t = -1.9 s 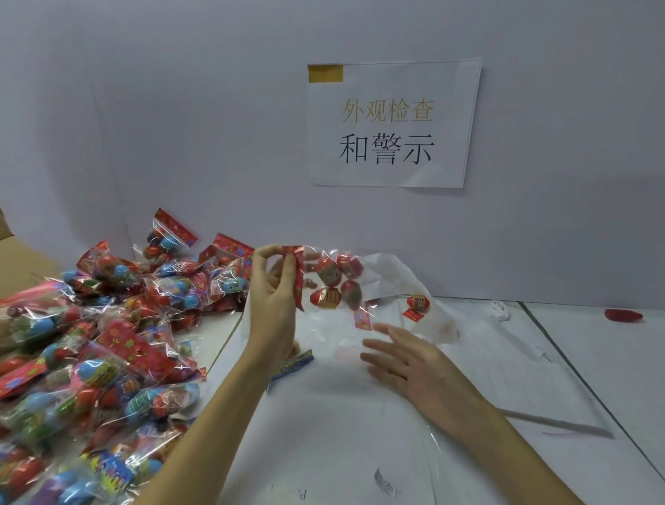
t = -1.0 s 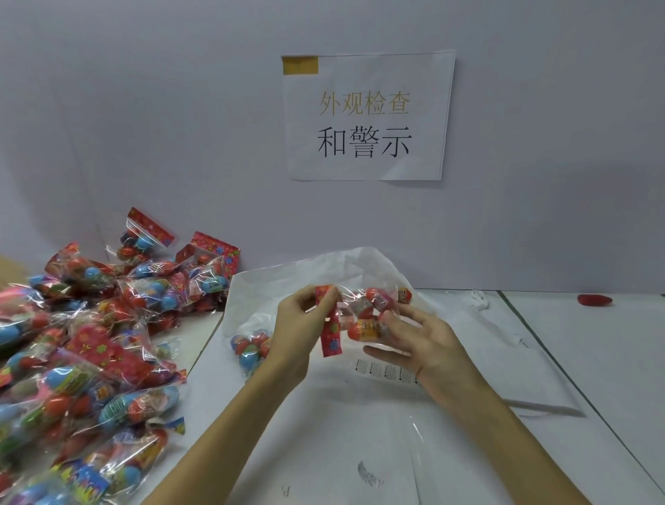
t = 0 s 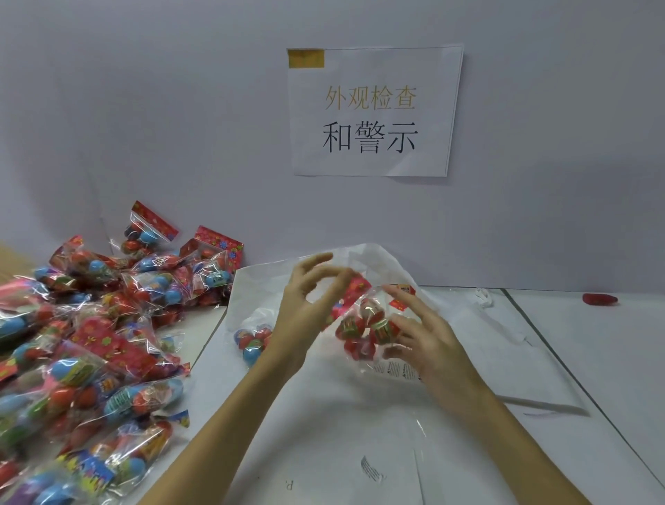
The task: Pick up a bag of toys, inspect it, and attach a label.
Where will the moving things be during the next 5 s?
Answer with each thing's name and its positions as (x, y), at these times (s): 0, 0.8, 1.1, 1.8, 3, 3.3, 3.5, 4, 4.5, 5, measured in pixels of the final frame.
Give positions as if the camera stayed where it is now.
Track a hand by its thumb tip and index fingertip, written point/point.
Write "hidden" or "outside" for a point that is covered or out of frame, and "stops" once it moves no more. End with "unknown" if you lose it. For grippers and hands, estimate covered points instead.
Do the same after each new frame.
clear bag of toy eggs with red header: (364, 323) (380, 300) (370, 308) (380, 311) (355, 300) (333, 299) (332, 294) (347, 307) stops
sheet of printed labels: (398, 369) (398, 369) (398, 369) (398, 369) (398, 369) (398, 369) (369, 358) (364, 358) (363, 355) (357, 354)
left hand: (353, 268)/(355, 271) (361, 287)/(356, 293) (366, 312)/(354, 274) (356, 296)/(363, 292) (363, 288)/(370, 297) (342, 295)/(307, 259) (332, 310)/(352, 302) (357, 354)/(356, 346) (354, 337)/(354, 336) (352, 331)/(348, 333)
right hand: (388, 310)/(381, 290) (417, 301)/(394, 293) (397, 298)/(397, 281) (408, 302)/(415, 290) (376, 319)/(363, 294) (367, 366)/(367, 336) (366, 362)/(368, 331) (365, 357)/(368, 333) (367, 356)/(358, 342) (371, 355)/(361, 347)

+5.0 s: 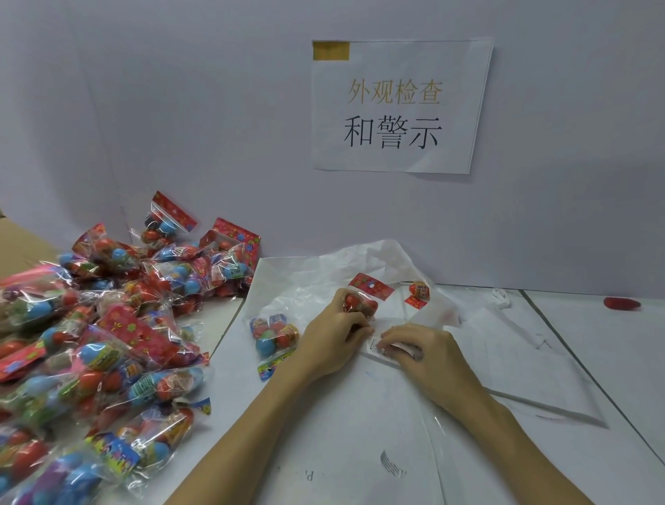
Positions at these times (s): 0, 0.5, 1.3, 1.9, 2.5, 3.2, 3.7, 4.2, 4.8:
clear bag of toy eggs with red header: (364, 299) (359, 299) (360, 300) (360, 299) (361, 299) (358, 297) (359, 286) (374, 286) (372, 284)
small white printed label: hidden hidden hidden hidden hidden (378, 340) (401, 302) (403, 311) (395, 311)
sheet of printed labels: (384, 349) (387, 349) (384, 350) (389, 347) (392, 347) (400, 338) (413, 350) stops
left hand: (369, 326)/(365, 328) (368, 338)/(367, 336) (367, 336)/(369, 336) (367, 336)/(369, 337) (370, 337)/(372, 336) (374, 335)/(375, 331) (376, 293)/(368, 265) (385, 292)/(384, 266) (387, 288)/(383, 264)
right hand: (389, 351)/(379, 343) (382, 348)/(375, 339) (394, 351)/(372, 342) (380, 347)/(374, 340) (380, 345)/(377, 340) (379, 336)/(379, 336) (411, 299)/(409, 295) (409, 304)/(410, 305) (403, 305)/(405, 303)

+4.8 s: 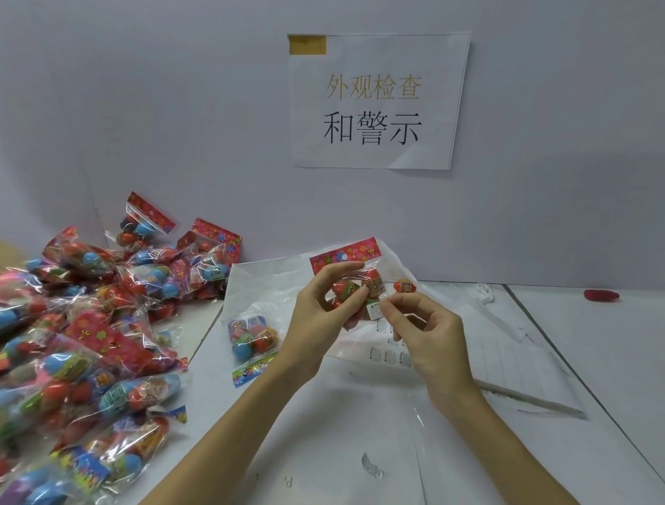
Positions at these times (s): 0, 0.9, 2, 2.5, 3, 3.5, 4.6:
clear bag of toy eggs with red header: (351, 283) (355, 282) (392, 303) (363, 279) (377, 304) (571, 73) (634, 365)
clear bag of toy eggs with blue header: (253, 345) (253, 345) (253, 345) (253, 345) (253, 345) (236, 349) (373, 320)
left hand: (367, 287)/(362, 262) (378, 300)/(362, 256) (375, 300)/(376, 297) (366, 291)/(355, 279) (363, 285)/(365, 287) (295, 316)/(267, 306) (367, 290)/(381, 307)
right hand: (383, 304)/(386, 301) (389, 301)/(423, 274) (412, 284)/(403, 280) (425, 285)/(410, 286) (390, 298)/(385, 288) (508, 261)/(491, 246) (396, 295)/(384, 305)

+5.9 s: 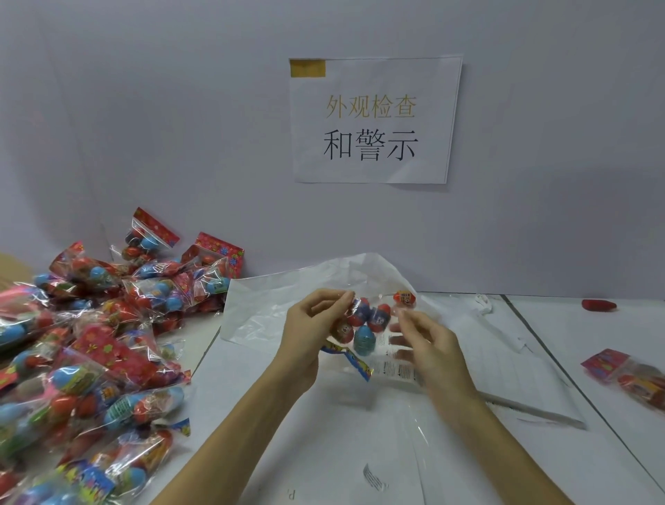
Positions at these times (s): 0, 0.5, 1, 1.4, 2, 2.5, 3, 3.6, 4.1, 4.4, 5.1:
clear bag of toy eggs with blue header: (359, 330) (376, 335) (371, 329) (368, 319) (368, 325) (359, 323) (361, 342) (329, 294) (335, 318) stops
sheet of printed labels: (397, 365) (397, 365) (397, 365) (397, 365) (397, 365) (397, 365) (397, 365) (397, 365) (382, 363) stops
left hand: (353, 290)/(356, 299) (374, 302)/(366, 273) (345, 289)/(349, 304) (341, 285)/(346, 302) (372, 308)/(367, 298) (336, 295)/(350, 292) (354, 303)/(358, 312) (329, 289)/(302, 254) (360, 346)/(357, 311) (359, 350)/(356, 315) (359, 351)/(356, 317)
right hand: (401, 311)/(386, 313) (401, 302)/(377, 311) (410, 303)/(384, 314) (398, 323)/(388, 304) (399, 309)/(383, 315) (388, 316)/(376, 317) (395, 313)/(378, 330) (380, 352)/(378, 326) (370, 370)/(365, 351) (374, 370)/(365, 366) (377, 369)/(370, 363)

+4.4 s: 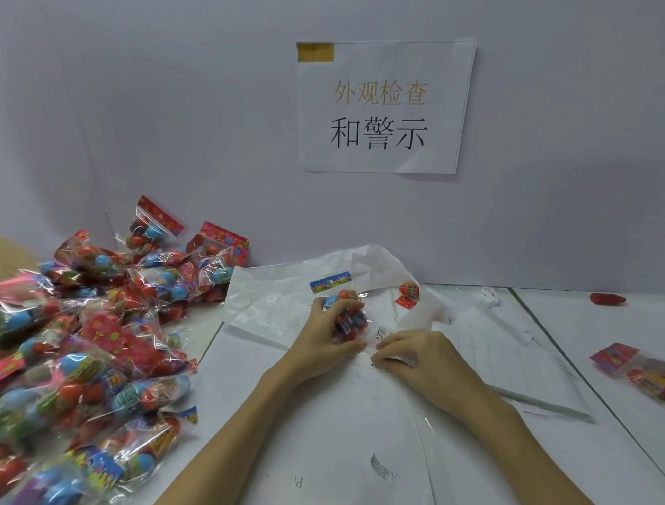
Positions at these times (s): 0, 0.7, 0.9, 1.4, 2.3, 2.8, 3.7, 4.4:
clear bag of toy eggs with blue header: (342, 310) (343, 312) (343, 312) (343, 312) (342, 312) (361, 289) (375, 292) (374, 292)
small white printed label: hidden hidden hidden (376, 357) (390, 329) (389, 306) stops
sheet of printed labels: (390, 352) (389, 353) (389, 354) (387, 352) (396, 356) (407, 359) stops
left hand: (365, 340)/(363, 306) (365, 342)/(363, 308) (365, 342)/(363, 308) (366, 341)/(363, 307) (368, 340)/(363, 307) (377, 314)/(372, 266) (386, 308)/(381, 268) (391, 308)/(381, 269)
right hand: (380, 361)/(371, 357) (384, 360)/(376, 354) (375, 362)/(368, 352) (377, 358)/(368, 339) (397, 325)/(398, 326) (403, 306)/(402, 300) (404, 306)/(406, 306) (400, 306)/(406, 297)

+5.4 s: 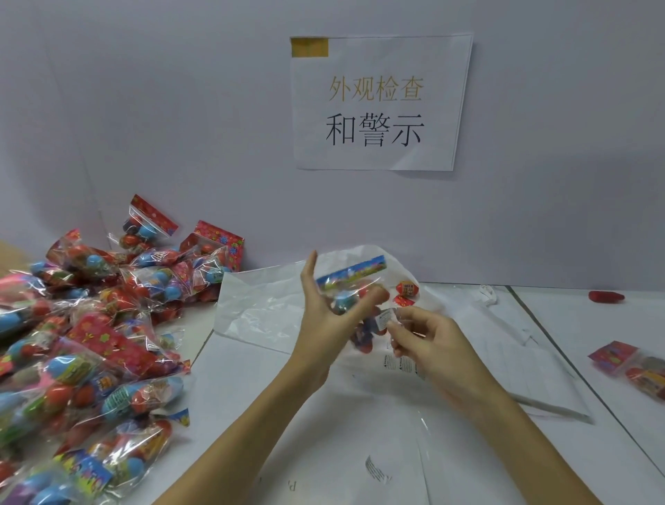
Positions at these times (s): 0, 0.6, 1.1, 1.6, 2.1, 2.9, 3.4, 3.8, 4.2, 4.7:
clear bag of toy eggs with red header: (635, 368) (635, 368) (635, 368) (635, 368) (635, 368) outside outside hidden hidden hidden
clear bag of toy eggs with blue header: (355, 302) (375, 323) (375, 295) (373, 310) (388, 304) (560, 341) outside hidden hidden hidden
small white printed label: (386, 320) (388, 346) hidden hidden hidden hidden hidden hidden hidden hidden
sheet of printed labels: (402, 361) (402, 361) (402, 361) (402, 361) (402, 361) (402, 361) (402, 361) (402, 361) (389, 351) (373, 354)
left hand: (379, 291)/(326, 248) (375, 285)/(358, 264) (383, 301)/(370, 291) (359, 282)/(371, 286) (376, 296)/(372, 295) (349, 296)/(367, 319) (350, 296)/(364, 317) (347, 294)/(363, 314) (356, 319)/(358, 321) (221, 286)/(221, 247)
right hand: (385, 321)/(382, 312) (384, 316)/(373, 313) (398, 300)/(389, 291) (390, 309)/(374, 315) (400, 309)/(391, 305) (566, 335)/(586, 348) outside (584, 300)/(570, 299) (418, 311)/(405, 315) (384, 328)/(377, 334)

